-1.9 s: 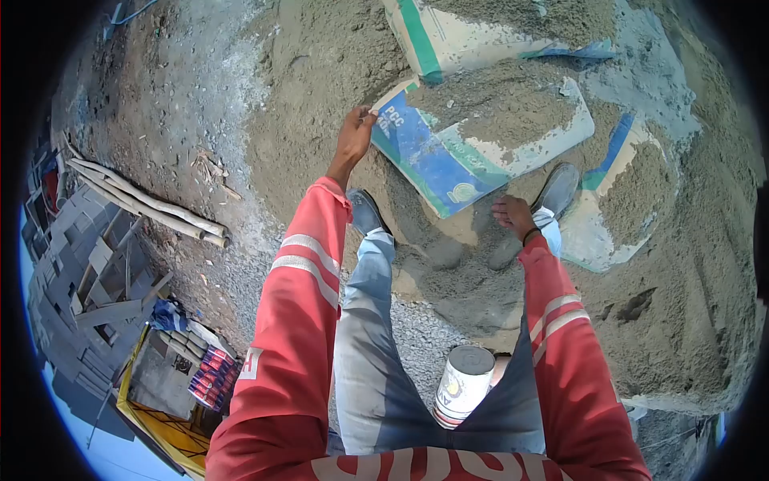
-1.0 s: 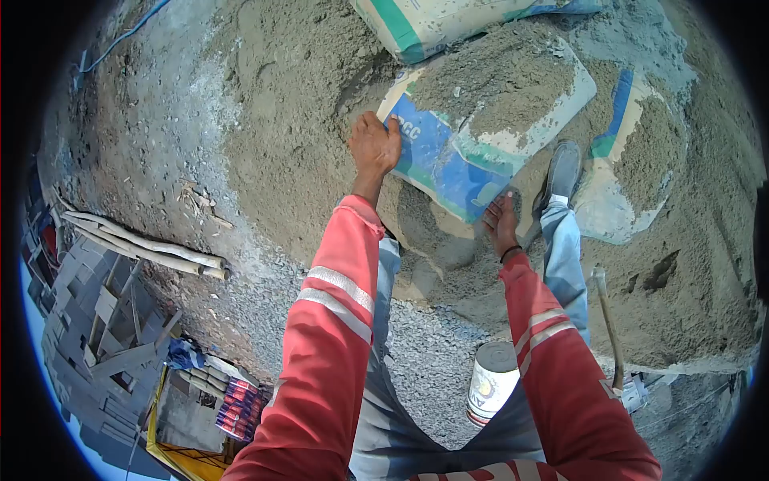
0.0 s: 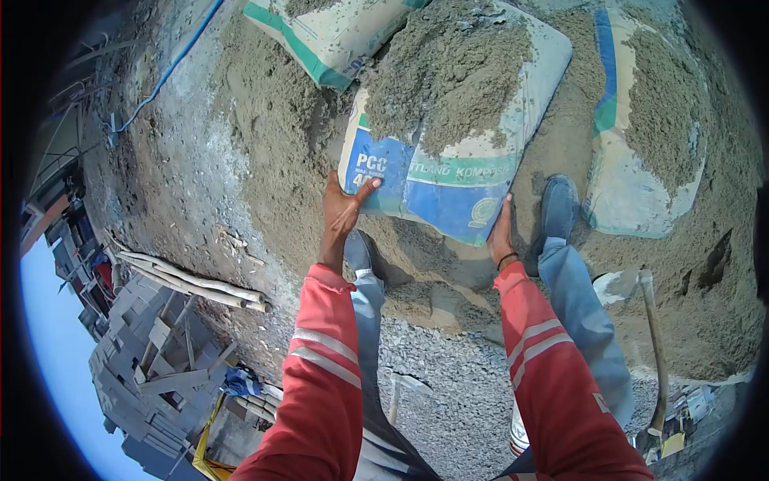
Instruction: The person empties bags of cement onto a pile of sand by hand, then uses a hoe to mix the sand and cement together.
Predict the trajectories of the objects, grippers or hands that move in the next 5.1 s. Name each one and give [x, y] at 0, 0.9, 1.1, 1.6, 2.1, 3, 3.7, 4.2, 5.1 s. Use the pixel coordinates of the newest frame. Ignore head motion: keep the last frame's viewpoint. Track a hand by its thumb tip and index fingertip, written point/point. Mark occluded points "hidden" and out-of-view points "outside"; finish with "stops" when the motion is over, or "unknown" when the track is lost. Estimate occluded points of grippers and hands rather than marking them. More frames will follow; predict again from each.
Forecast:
paper cement bag: [454, 120] [416, 341] [444, 311] [477, 131] [456, 209] [444, 301] [476, 204] [491, 171] [490, 171]
left hand: [378, 176]/[354, 173] [315, 356]/[298, 351] [288, 240]/[282, 255] [334, 81]/[349, 104] [331, 231]/[344, 239] [347, 324]/[356, 322] [300, 174]/[335, 197] [354, 247]/[345, 190] [386, 242]/[375, 197]
right hand: [508, 191]/[488, 188] [511, 392]/[518, 385] [574, 347]/[585, 315] [611, 97]/[607, 117] [578, 236]/[571, 238] [537, 371]/[523, 368] [645, 261]/[623, 244] [492, 290]/[519, 267] [504, 248]/[512, 238]

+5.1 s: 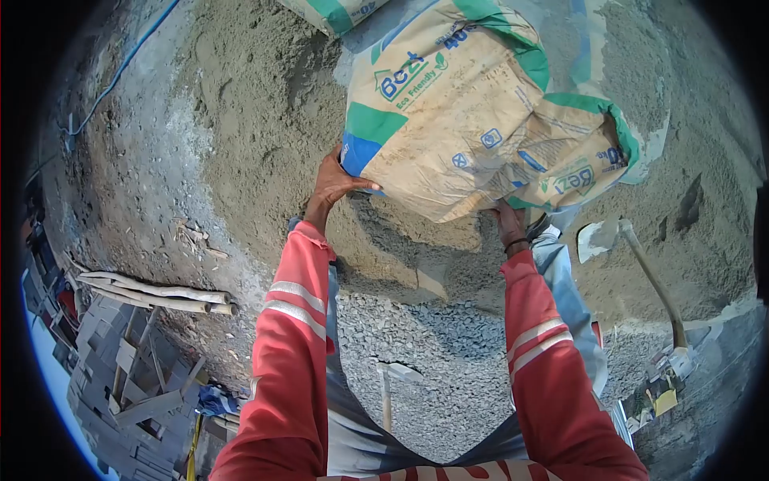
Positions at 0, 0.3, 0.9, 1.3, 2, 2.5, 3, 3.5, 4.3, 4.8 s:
paper cement bag: [478, 114] [468, 136] [446, 128] [445, 139] [452, 129] [435, 133] [413, 122] [502, 177] [646, 28] [709, 336]
left hand: [378, 187]/[360, 144] [386, 206]/[359, 186] [382, 215]/[362, 206] [368, 214]/[335, 189] [379, 208]/[357, 181] [323, 215]/[322, 203] [376, 243]/[357, 225] [305, 80]/[302, 88] [264, 379]/[259, 375] [137, 368]/[136, 360]
right hand: [496, 191]/[500, 183] [502, 195]/[503, 191] [495, 172]/[491, 176] [497, 226]/[492, 224] [497, 217]/[496, 222] [460, 231]/[470, 212] [397, 207]/[426, 202] [480, 299]/[495, 299] unknown

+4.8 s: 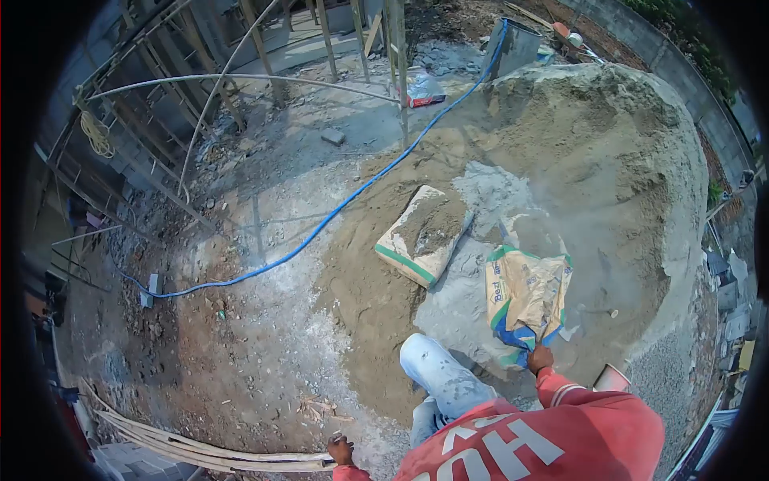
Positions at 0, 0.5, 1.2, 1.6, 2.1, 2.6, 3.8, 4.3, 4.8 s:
paper cement bag: [424, 234] [424, 234] [424, 234] [424, 234] [422, 236] [423, 241] [405, 241] [411, 252] [429, 250]

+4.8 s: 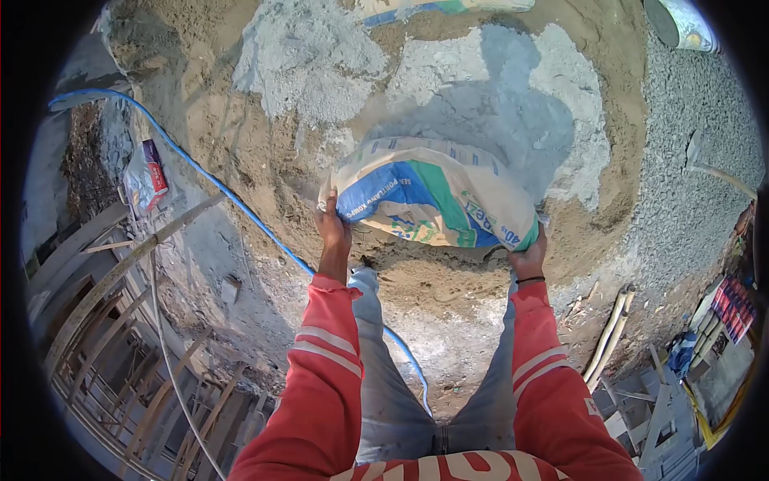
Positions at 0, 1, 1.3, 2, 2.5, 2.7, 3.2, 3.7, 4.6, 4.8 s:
paper cement bag: [433, 195] [430, 193] [431, 191] [435, 180] [424, 170] [423, 173] [423, 171] [412, 133] [422, 131] [422, 143]
left hand: [331, 186]/[333, 179] [312, 197]/[327, 196] [328, 194]/[338, 189] [332, 174]/[334, 187] [346, 202]/[333, 198] [351, 215]/[337, 203] [333, 187]/[319, 200] [323, 113]/[299, 129] [345, 84]/[297, 69] [339, 112]/[306, 97]
right hand: [538, 215]/[528, 202] [542, 231]/[530, 233] [530, 232]/[522, 231] [520, 224]/[510, 236] [484, 230]/[493, 234] [485, 236]/[490, 234] [492, 231]/[494, 232] [478, 206]/[471, 218] [517, 151]/[521, 128] [512, 186]/[517, 170]

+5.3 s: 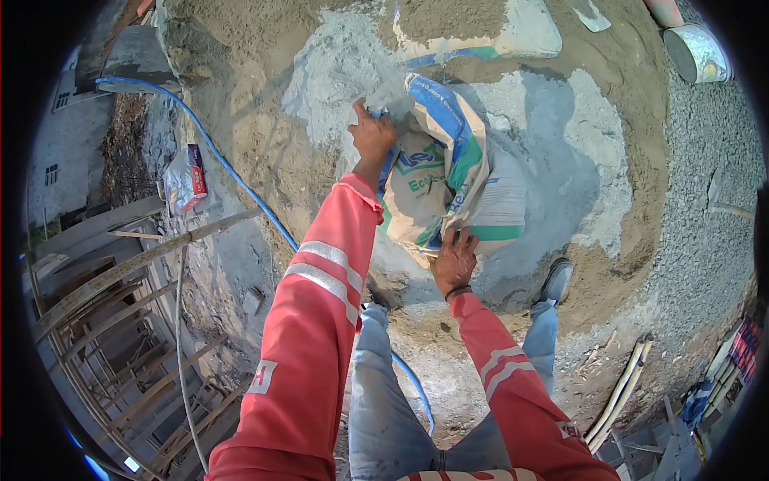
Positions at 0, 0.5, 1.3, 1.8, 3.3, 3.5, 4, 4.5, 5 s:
paper cement bag: [447, 174] [494, 221] hidden hidden hidden hidden hidden hidden hidden
left hand: [391, 117]/[364, 93] [433, 121]/[405, 119] [148, 348]/[133, 330] [99, 385]/[97, 380] unknown
right hand: [434, 256]/[454, 233] [475, 301]/[481, 283] [509, 425]/[525, 407] outside [86, 158]/[92, 145] [317, 318]/[344, 295] [372, 442]/[388, 436] [409, 479]/[419, 467] [643, 408]/[646, 401]

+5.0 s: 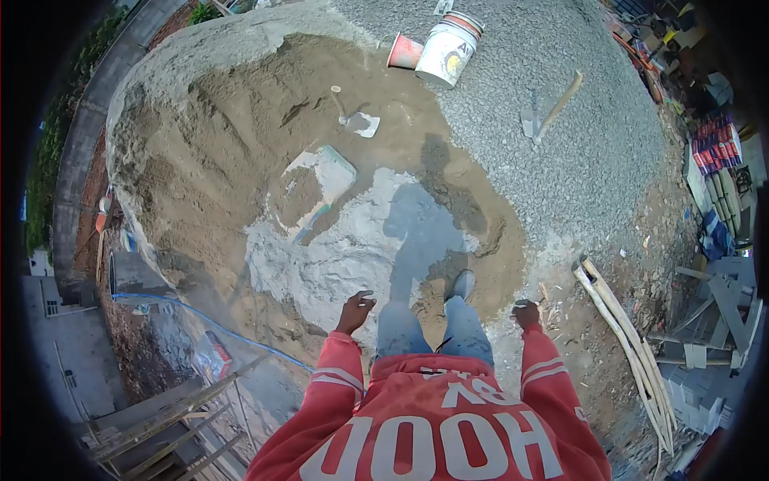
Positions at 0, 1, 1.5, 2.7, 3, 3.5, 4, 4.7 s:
paper cement bag: [308, 192] [308, 192] [308, 192] [308, 192] [308, 192] [309, 185] [314, 180] [319, 180]
wooden-handled hoe: [341, 106] [341, 106] [344, 109] [488, 146] [483, 136] [466, 150] stops
left hand: [371, 299]/[369, 291] [329, 89]/[328, 105] [343, 95]/[347, 98] [487, 117]/[495, 124] [449, 136]/[461, 150] [339, 185]/[357, 190] [344, 191]/[359, 188] [352, 192]/[357, 191]
right hand: [515, 308]/[516, 304] [550, 159]/[551, 161] [458, 53]/[459, 57] [325, 65]/[326, 66] [288, 118]/[289, 119] [295, 162]/[298, 159] [294, 162]/[301, 161] [296, 164]/[302, 165]

